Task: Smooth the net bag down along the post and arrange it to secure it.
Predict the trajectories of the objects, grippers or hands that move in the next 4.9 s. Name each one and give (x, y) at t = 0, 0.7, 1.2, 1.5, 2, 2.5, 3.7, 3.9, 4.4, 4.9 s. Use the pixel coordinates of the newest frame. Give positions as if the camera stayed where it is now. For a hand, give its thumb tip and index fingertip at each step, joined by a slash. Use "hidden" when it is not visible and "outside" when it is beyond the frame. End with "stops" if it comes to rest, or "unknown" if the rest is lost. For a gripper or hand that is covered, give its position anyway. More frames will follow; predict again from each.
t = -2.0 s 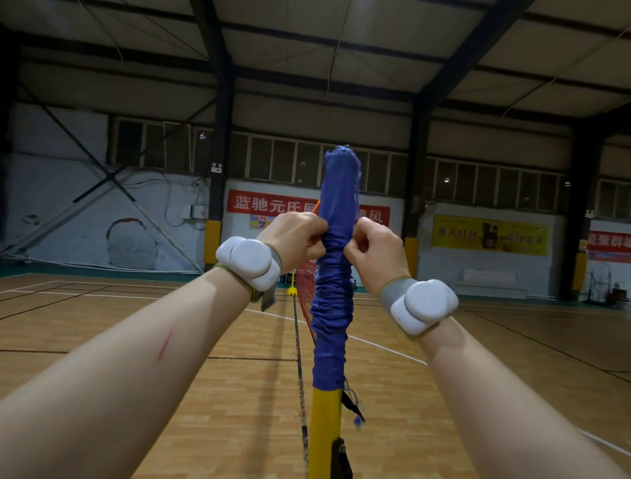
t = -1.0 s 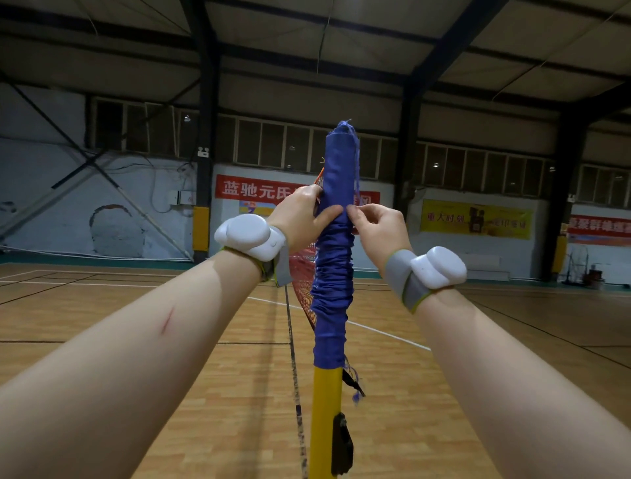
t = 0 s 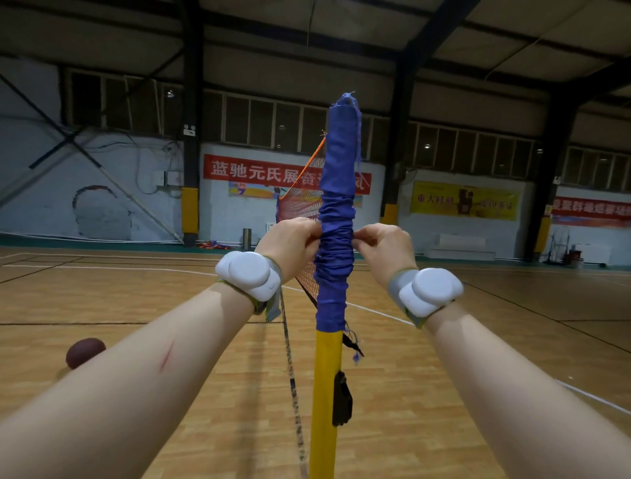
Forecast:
blue fabric net sleeve: (337, 215) (334, 232) (335, 232) (336, 231) (333, 232) (333, 233) (332, 238) stops
left hand: (318, 233)/(319, 233) (312, 297)/(308, 302) (320, 250)/(317, 248) (317, 266)/(315, 268) (309, 296)/(309, 296) (317, 347)/(309, 350) (316, 369)/(312, 367) (315, 371)/(311, 371) (312, 336)/(314, 332) (310, 352)/(307, 353)
right hand: (354, 237)/(349, 234) (350, 297)/(349, 301) (354, 249)/(346, 247) (348, 265)/(355, 270) (355, 301)/(352, 305) (348, 338)/(342, 339) (347, 364)/(351, 371) (348, 369)/(353, 377) (345, 331)/(340, 332) (347, 351)/(341, 351)

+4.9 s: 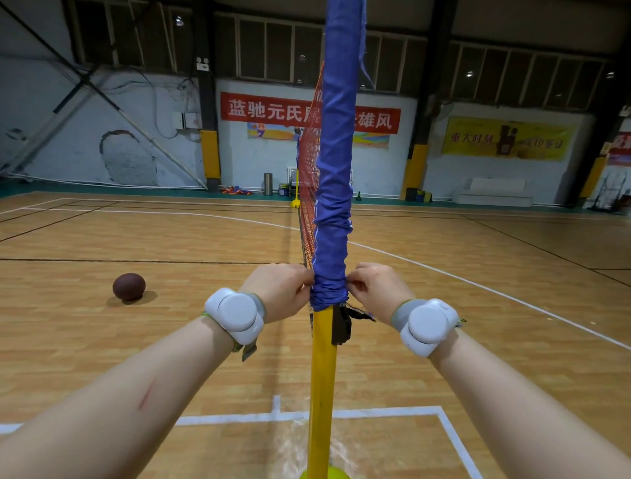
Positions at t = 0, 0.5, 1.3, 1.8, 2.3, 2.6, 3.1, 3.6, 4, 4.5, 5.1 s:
blue fabric net sleeve: (335, 160) (335, 159) (335, 159) (335, 163) (332, 171) (336, 174) (337, 167) (333, 166) (333, 166) (335, 166) (330, 168)
left hand: (310, 275)/(308, 278) (313, 247)/(311, 249) (318, 250)/(314, 245) (316, 269)/(310, 272) (321, 303)/(314, 303) (323, 306)/(320, 302) (325, 301)/(320, 299) (319, 292)/(318, 289) (329, 257)/(317, 254) (332, 271)/(311, 282) (328, 291)/(322, 286)
right hand: (349, 277)/(344, 278) (349, 247)/(348, 250) (349, 250)/(344, 243) (358, 275)/(351, 278) (349, 297)/(345, 295) (353, 297)/(350, 298) (358, 286)/(353, 288) (356, 266)/(348, 269) (350, 261)/(353, 271) (343, 290)/(356, 293) (341, 293)/(355, 291)

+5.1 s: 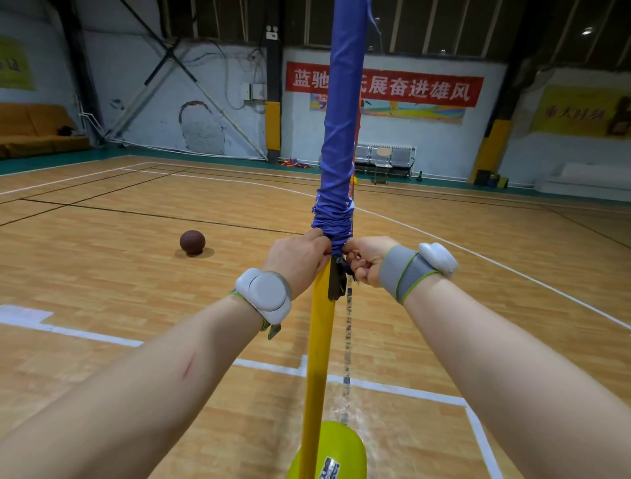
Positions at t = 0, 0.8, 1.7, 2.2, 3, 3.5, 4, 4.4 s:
blue fabric net sleeve: (340, 126) (340, 141) (343, 149) (343, 155) (342, 164) (341, 158) stops
left hand: (327, 248)/(324, 245) (329, 278)/(328, 279) (314, 264)/(312, 272) (321, 276)/(319, 281) (312, 308)/(308, 312) (311, 254)/(317, 261) (314, 252)/(311, 262) (311, 255)/(308, 261)
right hand: (342, 253)/(353, 251) (349, 282)/(360, 278) (344, 277)/(347, 279) (340, 273)/(351, 283) (347, 311)/(342, 310) (356, 262)/(354, 263) (349, 260)/(356, 259) (351, 259)/(353, 261)

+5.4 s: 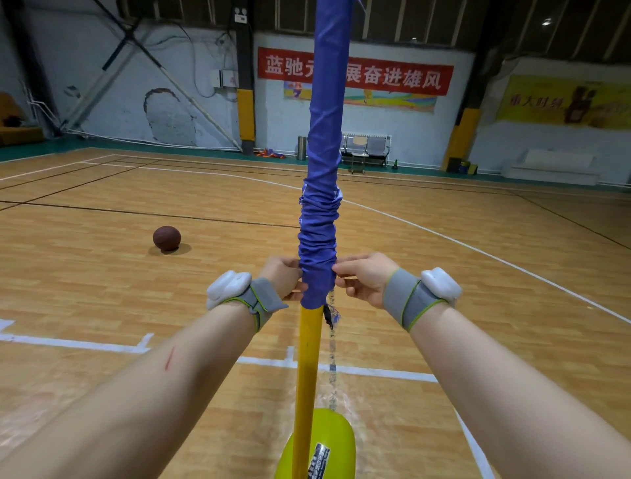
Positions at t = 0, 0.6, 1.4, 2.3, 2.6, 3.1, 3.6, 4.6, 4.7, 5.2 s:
left hand: (295, 270)/(305, 266) (294, 268)/(298, 270) (296, 277)/(297, 282) (298, 263)/(301, 270) (297, 268)/(294, 272) (291, 284)/(290, 293) (292, 255)/(297, 264) (291, 281)/(291, 289) (291, 277)/(293, 288) (295, 251)/(298, 261)
right hand: (333, 272)/(334, 268) (338, 272)/(346, 272) (332, 296)/(335, 299) (342, 269)/(343, 271) (341, 273)/(345, 275) (337, 299)/(339, 304) (341, 262)/(336, 268) (337, 299)/(339, 309) (339, 299)/(338, 308) (339, 262)/(334, 266)

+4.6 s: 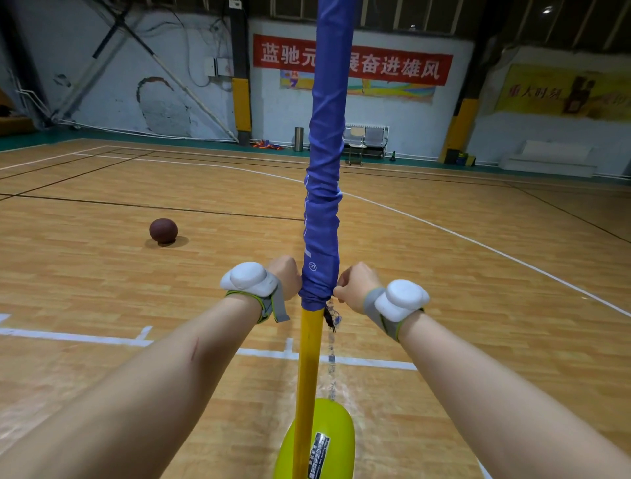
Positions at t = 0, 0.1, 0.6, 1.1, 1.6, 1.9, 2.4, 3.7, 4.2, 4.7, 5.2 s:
blue fabric net sleeve: (326, 143) (327, 142) (328, 141) (329, 141) (329, 142) (328, 143) (327, 144) (329, 156) (330, 170) (328, 171) (325, 201)
left hand: (292, 273)/(292, 280) (292, 269)/(294, 279) (296, 242)/(300, 252) (302, 255)/(297, 256) (302, 259)/(293, 258) (301, 262)/(293, 261) (301, 267)/(295, 269) (287, 284)/(293, 290) (291, 302)/(300, 307) (297, 302)/(295, 310) (293, 341)/(292, 354)
right hand: (339, 290)/(341, 300) (341, 291)/(340, 300) (341, 253)/(336, 257) (347, 261)/(344, 268) (350, 267)/(345, 276) (348, 273)/(344, 283) (348, 277)/(346, 286) (351, 296)/(341, 296) (333, 305)/(330, 307) (328, 313)/(330, 315) (328, 351)/(329, 351)

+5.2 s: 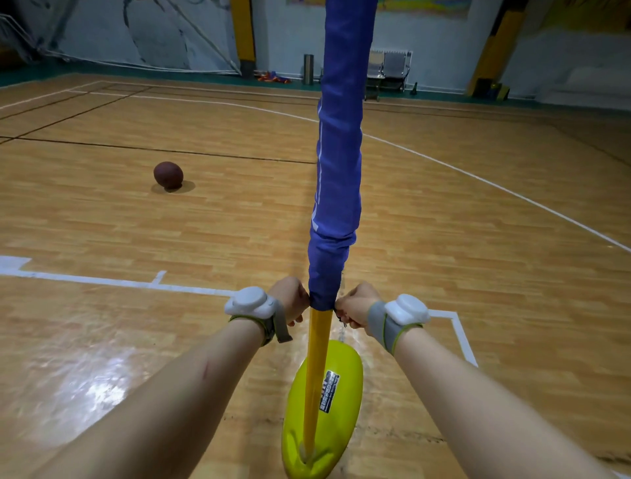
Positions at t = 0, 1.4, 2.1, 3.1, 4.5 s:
blue fabric net sleeve: (341, 128) (342, 142) (342, 146) (341, 157) (344, 185)
left hand: (302, 297)/(301, 311) (308, 296)/(306, 302) (306, 269)/(309, 283) (298, 304)/(303, 311) (308, 318)/(307, 329)
right hand: (341, 308)/(343, 309) (335, 301)/(341, 300) (339, 274)/(342, 278) (346, 305)/(343, 307) (332, 325)/(334, 326)

